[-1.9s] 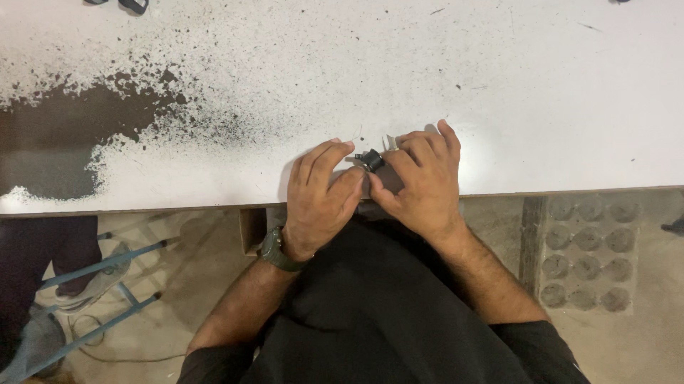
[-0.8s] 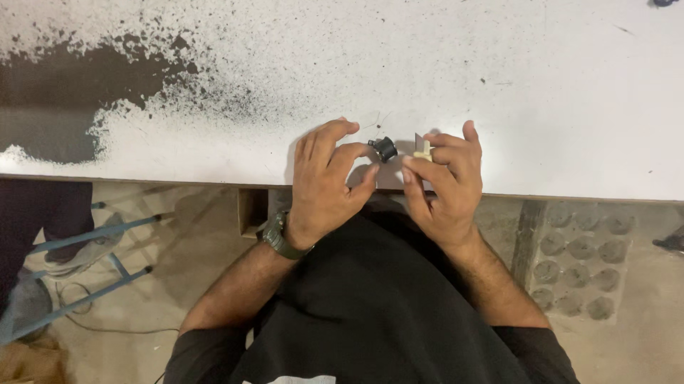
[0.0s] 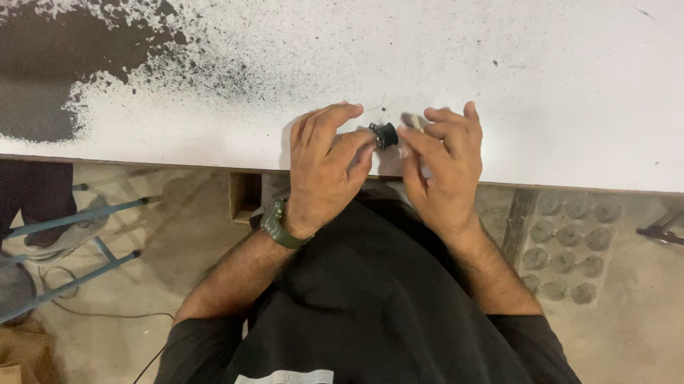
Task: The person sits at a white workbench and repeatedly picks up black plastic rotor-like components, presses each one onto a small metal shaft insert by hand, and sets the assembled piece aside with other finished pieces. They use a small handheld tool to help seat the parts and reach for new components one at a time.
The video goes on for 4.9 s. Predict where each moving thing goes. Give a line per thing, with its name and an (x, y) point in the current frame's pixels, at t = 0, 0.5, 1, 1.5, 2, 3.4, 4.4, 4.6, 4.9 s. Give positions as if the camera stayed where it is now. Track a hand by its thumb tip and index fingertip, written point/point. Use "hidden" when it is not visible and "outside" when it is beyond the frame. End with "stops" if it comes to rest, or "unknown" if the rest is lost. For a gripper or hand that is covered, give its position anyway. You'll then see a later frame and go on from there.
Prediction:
small blade tool with taped handle: (415, 123) (407, 115) (403, 118) (398, 118) (397, 119) (396, 164) (384, 147) (425, 123) (409, 120)
left hand: (369, 149)/(368, 137) (365, 146)/(365, 142) (360, 148)/(361, 142) (363, 151)/(365, 142) (364, 151)/(360, 147) (368, 150)/(366, 144) (361, 146)/(356, 136) (362, 147)/(358, 108) (364, 143)/(364, 130)
right hand: (404, 149)/(401, 132) (385, 152)/(390, 123) (382, 154)/(385, 128) (385, 153)/(381, 128) (386, 155)/(378, 132) (394, 165)/(392, 161) (397, 157)/(389, 152) (408, 150)/(411, 129) (385, 151)/(398, 130)

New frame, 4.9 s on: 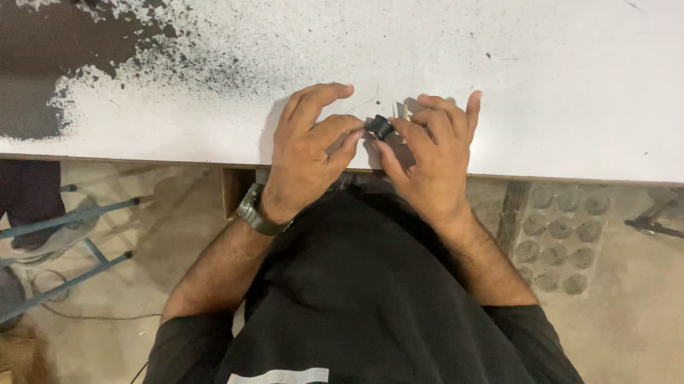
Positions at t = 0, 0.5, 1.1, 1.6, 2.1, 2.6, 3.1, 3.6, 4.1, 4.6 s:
black plastic rotor-like component: (379, 128) (379, 133) (378, 134) (380, 135) (393, 133) (553, 20) (553, 20) (553, 20) hidden hidden
small blade tool with taped handle: (403, 113) (402, 116) (402, 117) (403, 118) (405, 164) (606, 81) (481, 89) (420, 101) (426, 102) (436, 122)
black plastic rotor-like component: outside outside outside outside outside outside (127, 2) (405, 124) (399, 127) (397, 128)
left hand: (358, 136)/(359, 123) (360, 140)/(358, 132) (355, 143)/(357, 135) (358, 143)/(352, 137) (377, 149)/(364, 145) (383, 189)/(393, 156) outside (370, 149)/(370, 135) (376, 153)/(383, 135) (384, 148)/(379, 136)
right hand: (380, 144)/(392, 123) (380, 151)/(390, 127) (380, 152)/(391, 129) (382, 153)/(393, 130) (397, 160)/(400, 153) (601, 80)/(629, 70) (478, 108)/(472, 105) (394, 137)/(405, 114) (392, 154)/(410, 115) (410, 149)/(419, 134)

